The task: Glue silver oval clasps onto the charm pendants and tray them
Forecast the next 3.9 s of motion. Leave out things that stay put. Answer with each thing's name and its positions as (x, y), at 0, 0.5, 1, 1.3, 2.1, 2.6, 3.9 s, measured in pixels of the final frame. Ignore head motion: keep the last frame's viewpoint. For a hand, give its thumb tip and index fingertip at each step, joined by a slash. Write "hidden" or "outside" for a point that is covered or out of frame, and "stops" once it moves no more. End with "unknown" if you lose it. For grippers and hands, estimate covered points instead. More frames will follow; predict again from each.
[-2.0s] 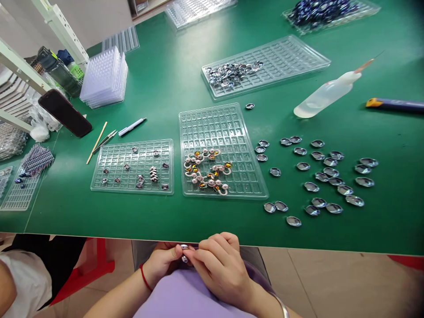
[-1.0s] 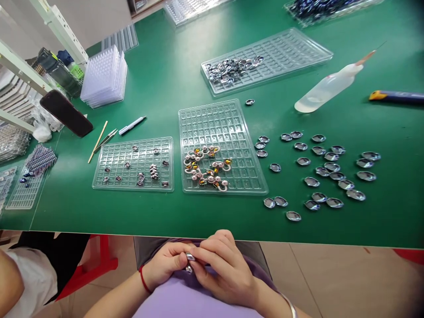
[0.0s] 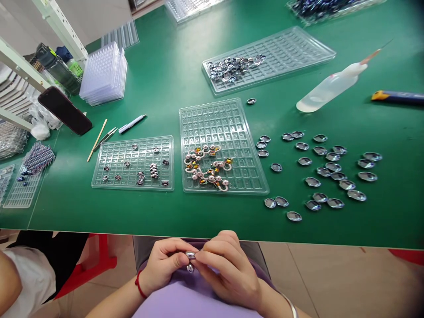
silver charm pendant: (190, 261) (190, 255) (189, 252) (190, 253) (188, 254) (200, 260) (195, 239)
left hand: (189, 257)/(198, 255) (190, 255)/(191, 246) (191, 250)/(189, 244) (189, 252)/(190, 244) (185, 245)/(196, 250) (203, 285)/(199, 250) (195, 239)/(198, 245)
right hand: (200, 255)/(197, 259) (204, 256)/(197, 262) (202, 253)/(195, 260) (203, 252)/(200, 260) (200, 255)/(192, 254) (208, 267)/(207, 252) (236, 206)/(236, 197)

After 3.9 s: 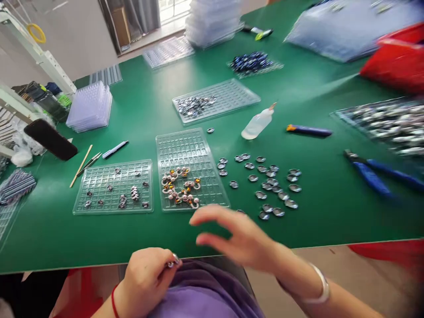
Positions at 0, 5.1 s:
silver charm pendant: (174, 261) (175, 247)
left hand: (174, 261)/(177, 267) (171, 247)/(178, 248)

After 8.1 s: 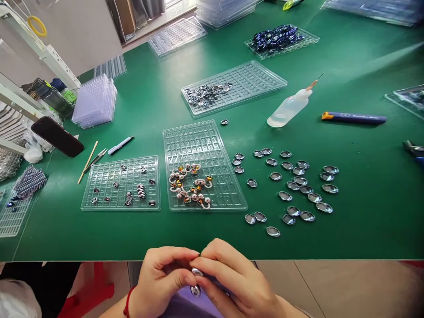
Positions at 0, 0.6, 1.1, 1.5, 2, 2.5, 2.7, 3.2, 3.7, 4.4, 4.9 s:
silver charm pendant: (196, 281) (198, 290) (197, 288) (197, 287) (199, 294) (201, 282) (200, 279) (200, 280) (201, 286) (203, 289) (198, 273)
left hand: (199, 280)/(198, 258) (194, 289)/(197, 295) (208, 302)/(189, 284) (207, 298)/(182, 287) (198, 281)/(182, 264) (197, 274)/(186, 254) (194, 271)/(193, 262) (205, 291)/(203, 260) (206, 286)/(213, 267) (200, 284)/(211, 296) (196, 266)/(201, 280)
right hand: (204, 274)/(190, 270) (201, 278)/(189, 281) (202, 278)/(190, 282) (203, 277)/(191, 283) (206, 283)/(190, 283) (208, 274)/(195, 275) (208, 273)/(196, 270) (207, 274)/(196, 272) (208, 279)/(194, 275) (212, 280)/(197, 274) (209, 266)/(205, 272)

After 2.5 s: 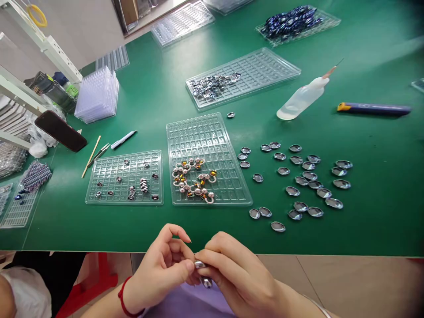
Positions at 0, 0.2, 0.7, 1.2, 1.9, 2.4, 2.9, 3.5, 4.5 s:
silver charm pendant: (203, 273) (201, 270) (201, 271) (202, 276) (204, 279) (199, 264) (200, 263) (199, 262) (204, 283)
left hand: (199, 265)/(188, 246) (196, 262)/(195, 253) (206, 281)/(204, 252) (207, 277)/(215, 259) (201, 274)/(212, 286) (197, 258)/(202, 271) (198, 254)/(200, 267) (198, 255)/(200, 267) (208, 282)/(216, 290)
right hand: (209, 265)/(196, 266) (210, 264)/(198, 262) (208, 265)/(198, 263) (210, 270)/(195, 266) (214, 271)/(198, 265) (211, 257)/(207, 263) (212, 253)/(211, 267) (214, 256)/(204, 264) (221, 283)/(219, 299)

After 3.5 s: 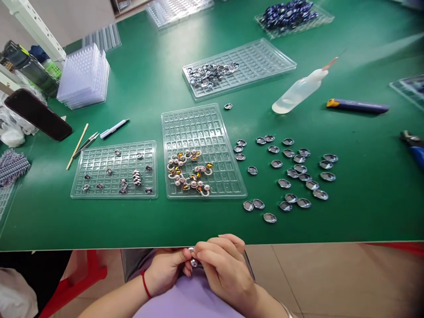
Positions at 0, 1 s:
silver charm pendant: (193, 256) (199, 278)
left hand: (192, 248)/(192, 260) (204, 277)/(209, 283)
right hand: (207, 249)/(198, 258) (216, 278)/(214, 293)

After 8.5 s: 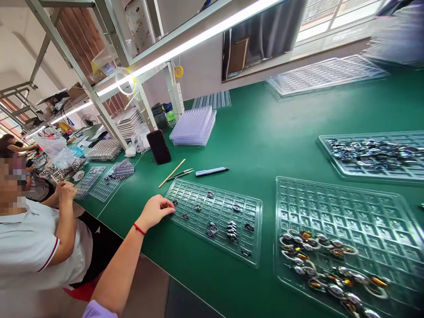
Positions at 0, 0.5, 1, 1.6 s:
small dark silver oval clasp: hidden hidden (185, 207) outside
left hand: (174, 208)/(174, 209) (174, 205)/(176, 204) (189, 211)/(192, 213) outside

